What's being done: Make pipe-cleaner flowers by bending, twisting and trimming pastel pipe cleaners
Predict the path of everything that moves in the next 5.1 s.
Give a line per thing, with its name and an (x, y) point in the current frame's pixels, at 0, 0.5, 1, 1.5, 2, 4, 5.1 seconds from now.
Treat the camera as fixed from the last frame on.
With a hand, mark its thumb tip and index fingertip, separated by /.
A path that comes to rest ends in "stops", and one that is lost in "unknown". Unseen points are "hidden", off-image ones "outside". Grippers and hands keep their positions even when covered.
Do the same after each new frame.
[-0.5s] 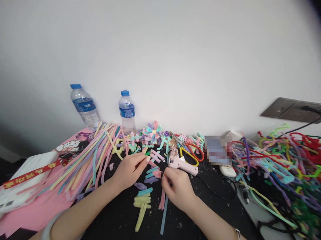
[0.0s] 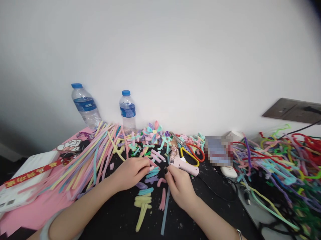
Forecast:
light blue pipe-cleaner pieces: (152, 173) (152, 173) (153, 172) (154, 166) (156, 173) (158, 168) (160, 171)
left hand: (151, 167)/(147, 174) (147, 186)/(142, 189) (148, 172)/(150, 171) (149, 168)/(154, 167) (157, 176)/(156, 174) (157, 176)/(155, 180) (155, 171)/(158, 175)
right hand: (168, 172)/(169, 182) (166, 178)/(164, 182) (169, 174)/(168, 182) (169, 173)/(168, 182) (165, 175)/(164, 178) (157, 176)/(162, 172) (166, 172)/(166, 170)

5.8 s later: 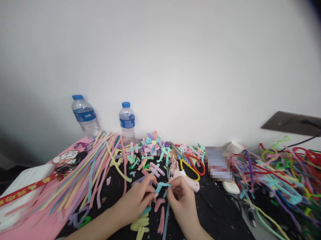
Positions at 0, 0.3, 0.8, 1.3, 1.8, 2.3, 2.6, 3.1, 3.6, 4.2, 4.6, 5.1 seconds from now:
light blue pipe-cleaner pieces: (161, 186) (157, 188) (156, 191) (158, 188) (159, 187) (160, 184) (160, 187) (158, 188) (158, 192) (158, 193) (157, 192) (157, 187)
left hand: (155, 192)/(158, 188) (154, 190)/(159, 186) (154, 193)/(161, 193) (156, 188)/(164, 187) (155, 185)/(154, 190) (152, 181)/(152, 187) (153, 182)/(153, 187) (152, 186)/(155, 188) (151, 195)/(157, 198) (153, 194)/(160, 190) (155, 187)/(155, 191) (150, 180)/(150, 187)
right hand: (169, 188)/(170, 189) (165, 192)/(160, 189) (164, 193)/(159, 194) (164, 191)/(159, 193) (165, 190)/(162, 195) (169, 187)/(167, 192) (167, 191)/(161, 180) (167, 190)/(162, 187) (165, 191)/(160, 189) (164, 193)/(159, 192) (164, 193)/(159, 190) (166, 191)/(161, 189)

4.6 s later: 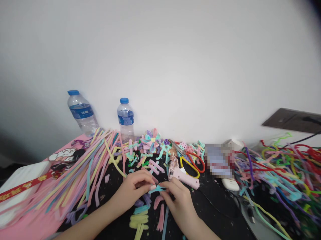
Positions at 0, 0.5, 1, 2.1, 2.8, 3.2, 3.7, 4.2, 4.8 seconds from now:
light blue pipe-cleaner pieces: (156, 189) (156, 184) (156, 183) (159, 186) (159, 189) (160, 189) (159, 184) (157, 186) (158, 197)
left hand: (154, 185)/(154, 188) (149, 178)/(150, 184) (150, 179)/(152, 182) (152, 185)/(153, 194) (156, 189)/(154, 202) (156, 190)/(154, 203) (153, 185)/(152, 197) (153, 184)/(150, 198) (155, 194)/(154, 203)
right hand: (164, 191)/(158, 188) (166, 189)/(161, 187) (167, 188)/(162, 188) (165, 187)/(161, 184) (165, 187)/(164, 193) (164, 189)/(163, 190) (163, 184)/(164, 184) (163, 195)/(161, 198) (161, 194)/(158, 197)

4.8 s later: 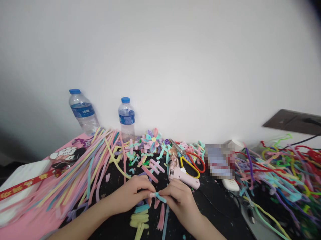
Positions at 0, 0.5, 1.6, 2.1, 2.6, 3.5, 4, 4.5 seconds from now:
light blue pipe-cleaner pieces: (159, 196) (159, 202) (159, 200) (158, 196) (158, 193) (158, 205) (161, 206) (162, 191)
left hand: (156, 194)/(155, 202) (156, 196)/(155, 207) (157, 202)/(156, 210) (158, 203)/(153, 214) (157, 195)/(152, 206) (158, 198)/(153, 205) (157, 203)/(152, 212) (158, 199)/(155, 211)
right hand: (161, 193)/(159, 196) (161, 198)/(155, 201) (157, 201)/(158, 211) (158, 199)/(165, 215) (166, 191)/(161, 186) (158, 214)/(155, 197) (161, 204)/(155, 204) (160, 193)/(166, 206)

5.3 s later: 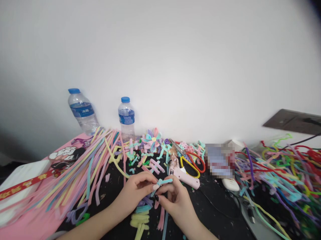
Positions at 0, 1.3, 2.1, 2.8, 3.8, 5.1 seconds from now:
light blue pipe-cleaner pieces: (161, 183) (153, 186) (157, 187) (155, 199) (161, 200) (157, 185)
left hand: (158, 186)/(158, 186) (159, 182)/(154, 189) (154, 181)/(160, 185) (159, 194)/(155, 197) (163, 201)/(161, 203) (159, 184)/(156, 185)
right hand: (159, 197)/(162, 186) (163, 191)/(163, 203) (166, 187)/(169, 199) (165, 190)/(170, 202) (166, 190)/(168, 201) (163, 193)/(164, 205)

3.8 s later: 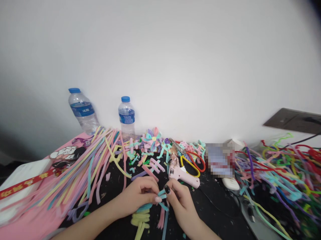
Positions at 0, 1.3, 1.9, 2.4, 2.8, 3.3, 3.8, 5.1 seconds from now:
light blue pipe-cleaner pieces: (161, 199) (157, 184) (158, 183) (158, 180) (161, 195) (163, 200) (162, 207) (159, 182)
left hand: (163, 200)/(161, 202) (159, 183)/(156, 184) (160, 186)/(157, 190) (159, 182)/(156, 187) (161, 193)/(153, 198) (164, 197)/(160, 201) (164, 205)/(154, 206) (159, 182)/(151, 189)
right hand: (166, 189)/(168, 200) (163, 192)/(165, 203) (164, 189)/(164, 198) (164, 188)/(165, 197) (164, 188)/(164, 191) (167, 186)/(166, 195) (164, 189)/(166, 200) (161, 187)/(163, 192)

